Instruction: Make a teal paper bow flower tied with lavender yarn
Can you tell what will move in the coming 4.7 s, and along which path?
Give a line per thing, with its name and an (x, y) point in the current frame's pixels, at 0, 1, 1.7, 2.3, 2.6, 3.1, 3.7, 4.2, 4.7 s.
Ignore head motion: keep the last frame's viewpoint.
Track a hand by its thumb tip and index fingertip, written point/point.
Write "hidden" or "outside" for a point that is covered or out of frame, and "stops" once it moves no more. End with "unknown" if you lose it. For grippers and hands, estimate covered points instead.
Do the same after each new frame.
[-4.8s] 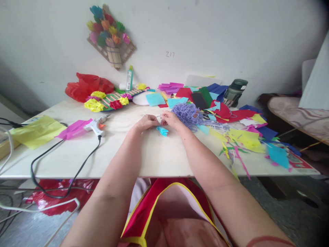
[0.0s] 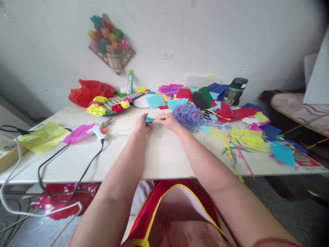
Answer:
teal pleated paper: (150, 120) (156, 128) (164, 129) (165, 127) (165, 126) (165, 124) (165, 125) (165, 125) (161, 129)
left hand: (148, 114)/(145, 117) (157, 116)/(152, 114) (158, 127)/(159, 126) (163, 118)/(162, 121) (160, 115)/(160, 117) (156, 113)/(154, 116) (161, 118)/(156, 120) (159, 115)/(157, 119) (160, 114)/(155, 119)
right hand: (154, 122)/(155, 123) (155, 117)/(158, 122) (160, 120)/(163, 124) (161, 118)/(163, 122) (162, 117)/(164, 120) (160, 115)/(163, 118) (161, 116)/(163, 120) (159, 118)/(161, 120) (161, 124)/(162, 126)

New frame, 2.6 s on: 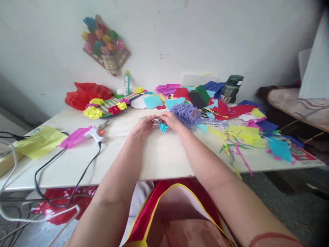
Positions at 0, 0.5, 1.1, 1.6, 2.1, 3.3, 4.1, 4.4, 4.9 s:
left hand: (157, 116)/(157, 117) (153, 113)/(151, 117) (158, 118)/(153, 121) (156, 116)/(154, 119) (157, 115)/(152, 120) (147, 120)/(151, 113) (159, 122)/(159, 123) stops
right hand: (159, 117)/(161, 121) (157, 115)/(160, 118) (158, 117)/(161, 120) (156, 118)/(158, 120) (159, 124)/(159, 126) (156, 121)/(161, 123) (157, 118)/(161, 120) (157, 118)/(161, 120) (159, 119)/(161, 120)

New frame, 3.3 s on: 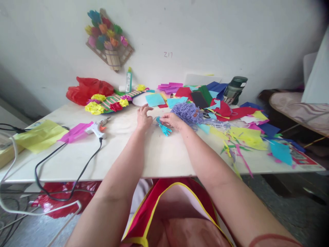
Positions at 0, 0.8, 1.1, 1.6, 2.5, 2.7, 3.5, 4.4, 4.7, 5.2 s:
teal pleated paper: (163, 127) (166, 125) (164, 125) (163, 123) (161, 122) (162, 123) (159, 123) (161, 120) stops
lavender yarn strand: (160, 126) (160, 120) (160, 120) (161, 119) (160, 119) (160, 118) (161, 117) (158, 117) stops
left hand: (148, 118)/(153, 111) (160, 121)/(160, 121) (159, 120)/(160, 121) (161, 119)/(159, 119) (160, 120)/(159, 118) (161, 120)/(159, 117) (161, 119)/(161, 118) (162, 117)/(158, 117) stops
right hand: (158, 120)/(163, 122) (159, 116)/(163, 119) (159, 116)/(163, 118) (161, 118)/(163, 118) (160, 119)/(164, 117) (160, 119)/(164, 117) (160, 116)/(158, 117) (161, 115)/(159, 116) stops

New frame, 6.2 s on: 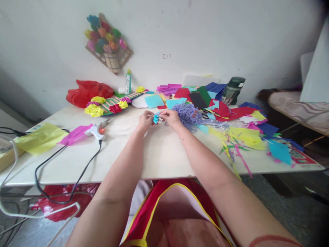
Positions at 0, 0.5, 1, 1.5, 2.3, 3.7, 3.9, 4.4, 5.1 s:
teal pleated paper: (156, 119) (159, 120) (159, 117) (161, 118) (160, 117) (161, 112) (161, 111) (162, 110) (156, 114)
right hand: (157, 115)/(161, 116) (157, 114)/(158, 116) (160, 110)/(162, 113) (162, 109)/(166, 113) (164, 110)/(162, 111) (163, 115)/(162, 113) (165, 114)/(163, 111) (167, 112)/(164, 109) (161, 115)/(157, 112)

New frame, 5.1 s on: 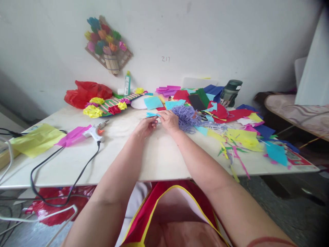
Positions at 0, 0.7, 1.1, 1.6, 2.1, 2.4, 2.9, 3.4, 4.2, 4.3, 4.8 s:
right hand: (160, 116)/(156, 114) (157, 117)/(155, 113) (155, 118)/(155, 114) (153, 117)/(154, 118) (151, 120)/(153, 123) (152, 120)/(156, 126) (154, 123)/(156, 123) (155, 121)/(154, 119) (157, 120)/(157, 121) (157, 120)/(157, 120) (171, 107)/(170, 110)

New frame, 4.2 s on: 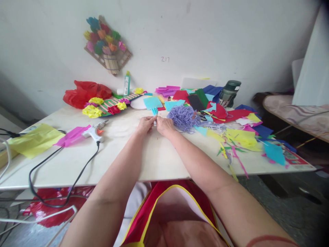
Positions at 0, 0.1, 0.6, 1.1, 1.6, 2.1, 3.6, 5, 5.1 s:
teal pleated paper: (155, 114) (156, 114) (159, 118) (163, 118) (174, 124) (183, 129) (174, 115) (151, 118) (151, 118)
lavender yarn strand: (155, 122) (156, 123) (164, 122) hidden hidden hidden hidden hidden hidden
dark-handled scissors: hidden hidden hidden hidden hidden hidden (193, 93) (159, 110) (159, 110)
left hand: (159, 115)/(155, 122) (159, 115)/(156, 122) (161, 114)/(161, 119) (165, 117)/(165, 120) (178, 123)/(175, 127) (189, 127)/(183, 130) (177, 113)/(177, 117) (150, 113)/(152, 116) (150, 113)/(152, 117)
right hand: (156, 120)/(157, 121) (157, 120)/(157, 120) (170, 107)/(169, 110) (194, 114)/(193, 114) (193, 109)/(192, 112) (194, 119)/(198, 115) (193, 98)/(194, 103) (161, 107)/(162, 113) (162, 107)/(162, 113)

